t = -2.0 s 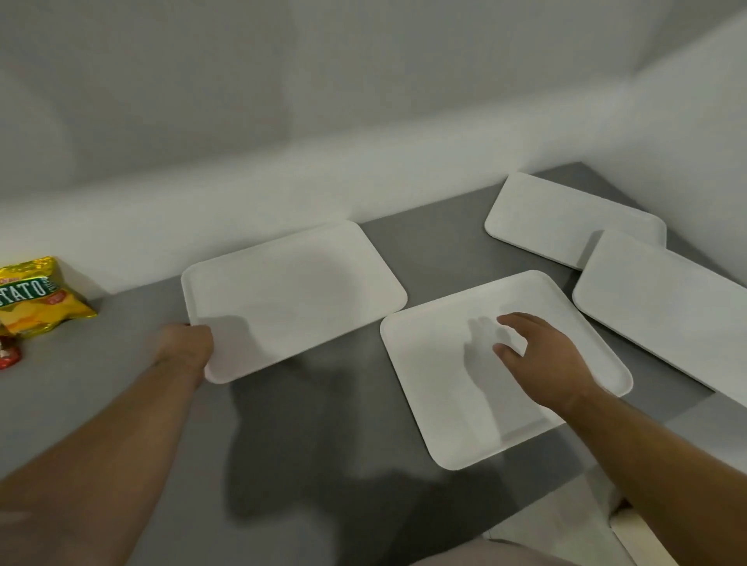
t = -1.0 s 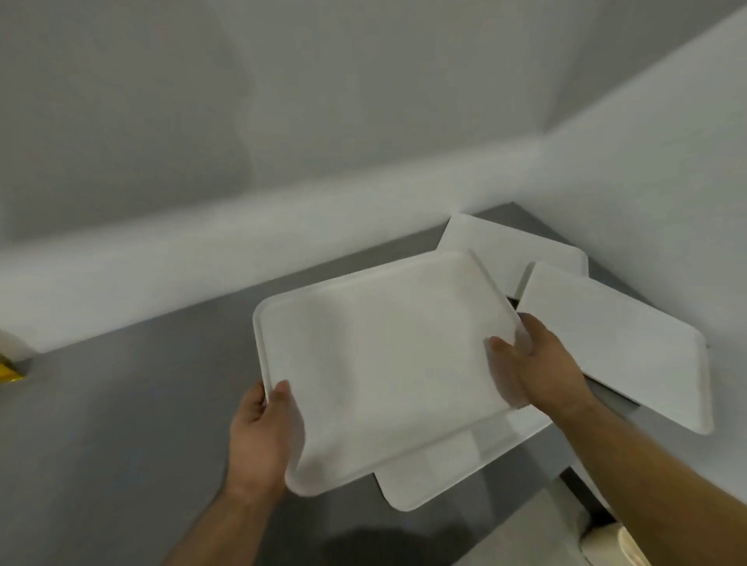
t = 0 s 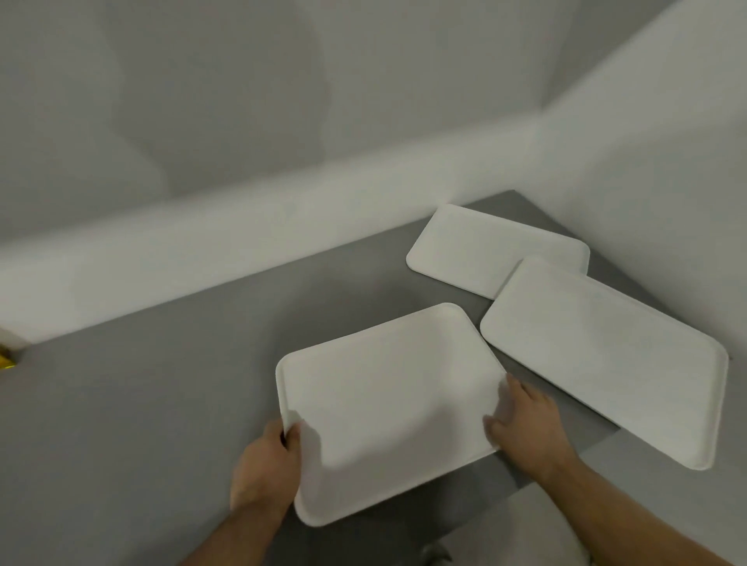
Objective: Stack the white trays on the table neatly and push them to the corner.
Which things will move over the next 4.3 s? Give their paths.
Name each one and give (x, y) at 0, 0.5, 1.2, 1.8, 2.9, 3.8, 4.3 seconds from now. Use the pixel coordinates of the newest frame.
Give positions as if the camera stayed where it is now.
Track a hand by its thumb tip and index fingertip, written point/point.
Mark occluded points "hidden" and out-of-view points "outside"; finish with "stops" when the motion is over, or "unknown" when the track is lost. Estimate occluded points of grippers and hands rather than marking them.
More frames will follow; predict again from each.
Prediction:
white rectangular tray: (390, 408) (390, 410) (368, 384) (365, 370) (365, 370) (365, 370) hidden
white rectangular tray: (609, 355) (609, 355) (609, 355) (609, 355) (589, 345) (385, 354) (373, 382)
left hand: (291, 424)/(289, 432) (294, 424)/(287, 438) (274, 397)/(272, 399) (330, 371)/(320, 358) (493, 315)/(478, 302) (276, 381)/(288, 384) (275, 401)/(276, 402)
right hand: (485, 419)/(501, 386) (506, 414)/(503, 392) (479, 394)/(483, 377) (546, 410)/(570, 394) (731, 409)/(709, 417) (503, 348)/(487, 335) (483, 361)/(473, 345)

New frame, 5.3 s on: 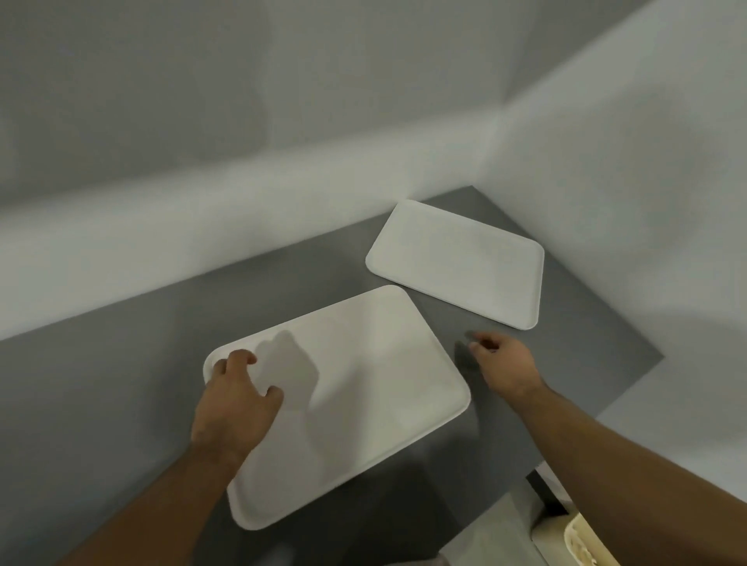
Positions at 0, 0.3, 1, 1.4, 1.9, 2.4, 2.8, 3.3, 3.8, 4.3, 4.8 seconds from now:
white rectangular tray: (459, 261) (459, 261) (471, 258) (453, 250) (362, 312) (330, 399) (332, 402) (327, 396) (331, 397) (396, 344) (456, 262)
left hand: (276, 387)/(250, 361) (340, 339)/(331, 314) (401, 291)/(395, 272) (364, 244)/(351, 255) (255, 324)/(259, 328) (204, 432)/(213, 450) (224, 430)/(220, 428) (238, 436)/(220, 416) (282, 527)/(272, 428) (362, 449)/(350, 370) (435, 337)/(417, 285)
right hand: (472, 344)/(470, 337) (539, 314)/(540, 317) (540, 290)/(538, 288) (546, 290)/(535, 286) (478, 297)/(468, 298) (450, 382)/(447, 358) (448, 389)/(449, 356) (442, 396)/(447, 359) (388, 474)/(388, 426) (452, 409)/(448, 376) (505, 310)/(500, 295)

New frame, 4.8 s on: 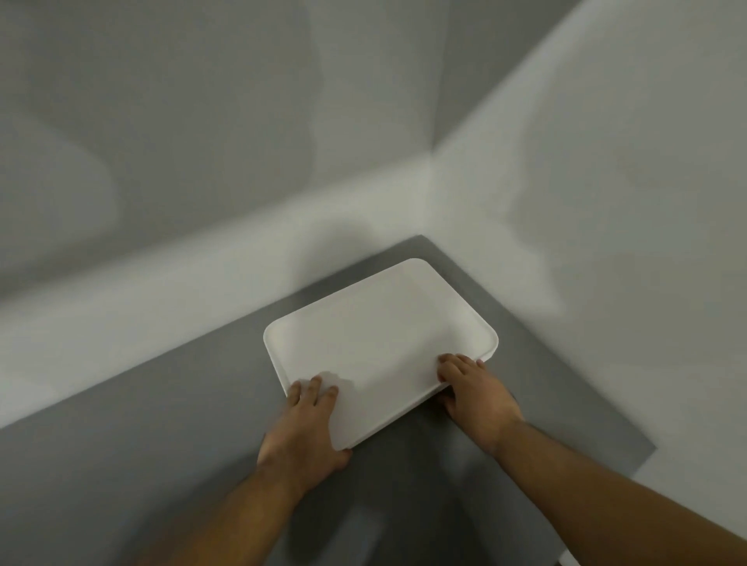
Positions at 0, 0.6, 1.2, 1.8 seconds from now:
white rectangular tray: (378, 347) (398, 293) (395, 287) (392, 298)
left hand: (350, 450)/(333, 380) (377, 377)/(358, 324) (376, 373)/(356, 319) (363, 363)/(357, 322)
right hand: (444, 398)/(439, 378) (450, 329)/(443, 311) (446, 323)/(441, 306) (455, 334)/(463, 308)

